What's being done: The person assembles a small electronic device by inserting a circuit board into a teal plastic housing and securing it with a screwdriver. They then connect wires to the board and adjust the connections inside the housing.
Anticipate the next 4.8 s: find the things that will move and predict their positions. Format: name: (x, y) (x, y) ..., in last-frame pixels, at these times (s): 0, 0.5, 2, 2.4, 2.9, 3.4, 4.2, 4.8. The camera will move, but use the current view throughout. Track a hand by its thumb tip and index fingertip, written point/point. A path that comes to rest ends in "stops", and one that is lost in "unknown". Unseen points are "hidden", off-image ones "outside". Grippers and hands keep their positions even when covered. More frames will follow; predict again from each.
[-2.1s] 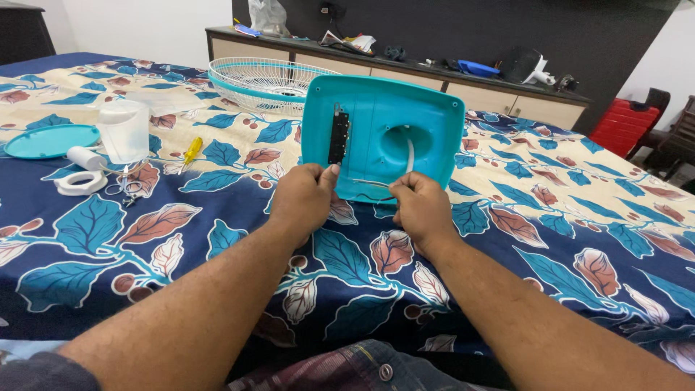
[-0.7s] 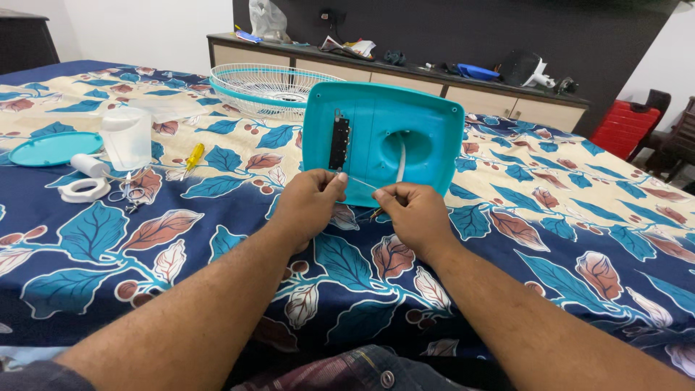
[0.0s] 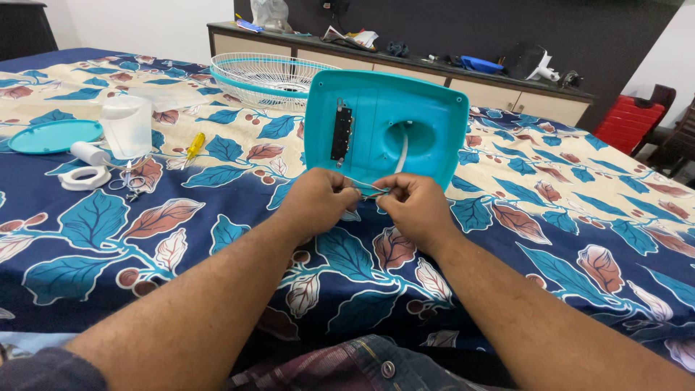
left hand: (356, 194)/(351, 203) (359, 191)/(355, 201) (355, 183)/(351, 172) (360, 185)/(353, 189) (353, 178)/(344, 199) (350, 182)/(346, 176) (338, 168)/(327, 183) (142, 168)/(127, 167)
right hand: (377, 199)/(373, 191) (373, 193)/(371, 191) (379, 184)/(377, 193) (375, 187)/(375, 197) (370, 193)/(371, 198) (378, 185)/(378, 195) (374, 191)/(375, 198) (372, 196)/(375, 201)

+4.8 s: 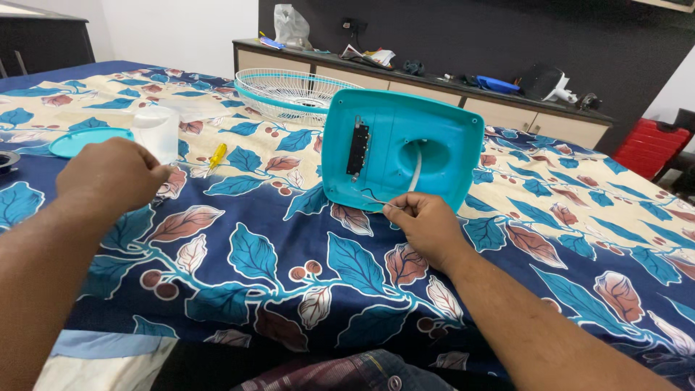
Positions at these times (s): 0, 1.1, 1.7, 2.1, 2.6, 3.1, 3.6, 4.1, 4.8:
white cable with thin colored wires: (388, 204) (389, 204) (397, 194) (412, 187) (416, 186) (412, 184) (411, 185) (416, 182) (419, 183)
small metal scissors: hidden (158, 162) (332, 168) (362, 202) (343, 221) (337, 219) (335, 223) (365, 186) (354, 180)
left hand: (167, 175)/(153, 174) (182, 187)/(152, 195) (330, 188)/(320, 195) (363, 215)/(339, 221) (336, 229)/(332, 228) (328, 225)/(335, 212) (323, 227)/(323, 224) (360, 189)/(359, 202) (347, 187)/(350, 197)
right hand: (385, 210)/(387, 215) (386, 210)/(387, 213) (393, 199)/(390, 210) (406, 189)/(403, 207) (409, 188)/(405, 204) (406, 188)/(403, 205) (405, 189)/(402, 205) (409, 186)/(404, 201) (413, 185)/(413, 200)

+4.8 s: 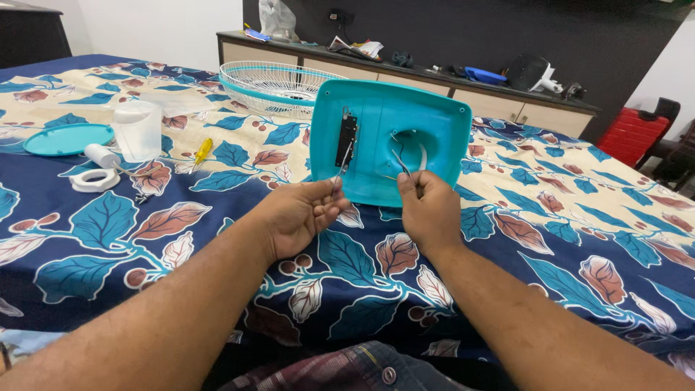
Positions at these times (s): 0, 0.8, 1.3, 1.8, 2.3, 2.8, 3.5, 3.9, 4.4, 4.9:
white cable with thin colored wires: (407, 173) (409, 169) (403, 172) (403, 173) (389, 187) (387, 188) (387, 183) (378, 194) stops
small metal scissors: (341, 171) (364, 190) (369, 190) (366, 192) hidden hidden (229, 181) stops
left hand: (335, 178)/(338, 188) (369, 199)/(355, 217) (376, 204)/(359, 222) (373, 203)/(363, 221) (242, 188)/(222, 171) (240, 159)/(234, 154) (365, 189)/(360, 190) (355, 182)/(347, 201) (361, 189)/(359, 181) (363, 202)/(364, 189)
right hand: (401, 174)/(402, 190) (401, 171)/(404, 185) (395, 174)/(398, 191) (394, 176)/(398, 192) (381, 191)/(389, 195) (379, 191)/(387, 195) (382, 187)/(386, 194) (374, 199)/(377, 193) stops

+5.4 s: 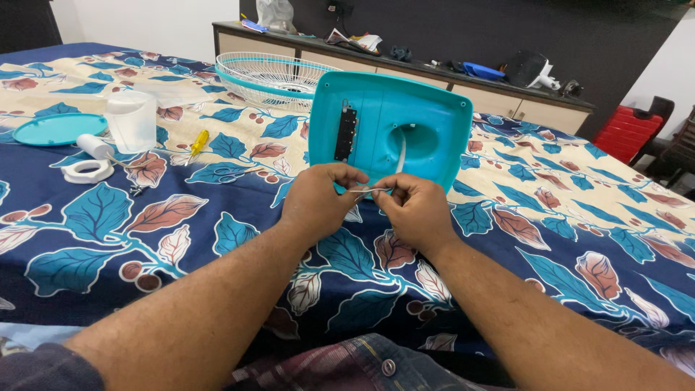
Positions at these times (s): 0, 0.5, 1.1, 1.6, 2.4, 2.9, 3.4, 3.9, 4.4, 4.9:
white cable with thin colored wires: (377, 189) (373, 192) (375, 189) (385, 180) (382, 183) (384, 176) (374, 187) (370, 187) (378, 179) (377, 183)
left hand: (365, 190)/(360, 184) (358, 181)/(353, 190) (346, 162)/(340, 189) (348, 175)/(340, 164) (334, 158)/(332, 183) (365, 181)/(355, 183) (357, 184)/(351, 188) (349, 173)/(344, 191) (356, 177)/(351, 161) (359, 183)/(355, 185)
right hand: (376, 194)/(376, 192) (372, 197)/(371, 192) (373, 193)/(374, 191) (382, 184)/(383, 189) (381, 186)/(382, 188) (382, 180)/(383, 186) (373, 192)/(373, 185) (369, 192)/(372, 187) (378, 186)/(381, 181) (378, 189)/(380, 188)

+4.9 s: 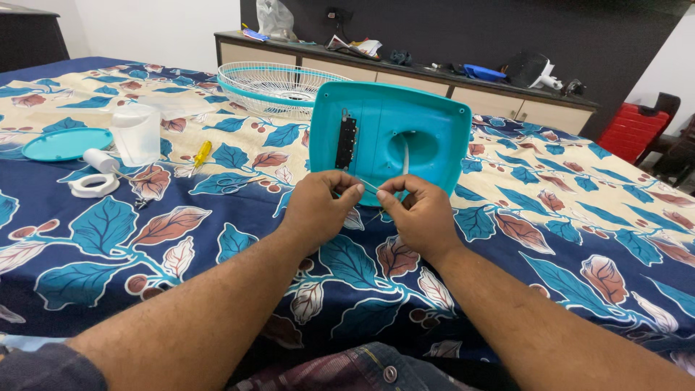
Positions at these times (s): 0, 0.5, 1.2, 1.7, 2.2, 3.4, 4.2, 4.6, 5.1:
white cable with thin colored wires: (379, 190) (376, 179) (367, 188) (359, 189) (359, 187) (364, 190) (364, 185) (364, 192) (365, 191)
left hand: (361, 190)/(357, 193) (355, 203)/(350, 204) (351, 188)/(347, 180) (349, 182)/(347, 195) (355, 182)/(347, 186) (352, 178)/(347, 185) (341, 160)/(338, 190) (353, 176)/(346, 185) (350, 163)/(336, 200)
right hand: (380, 196)/(382, 195) (374, 181)/(375, 176) (366, 190)/(366, 187) (359, 197)/(362, 194) (360, 194)/(364, 195) stops

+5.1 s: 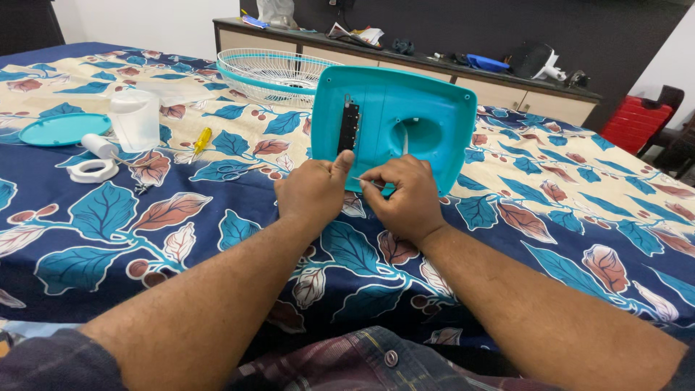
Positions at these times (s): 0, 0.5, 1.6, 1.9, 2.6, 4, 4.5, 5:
white cable with thin colored wires: (364, 180) (374, 150) (359, 155) stops
left hand: (349, 152)/(335, 188) (341, 144)/(323, 136) (343, 155)/(337, 145) stops
right hand: (364, 185)/(365, 185) (371, 151)/(372, 144) (360, 153)/(373, 164) (359, 151)/(372, 163) (360, 148)/(373, 163) (358, 147)/(370, 162) stops

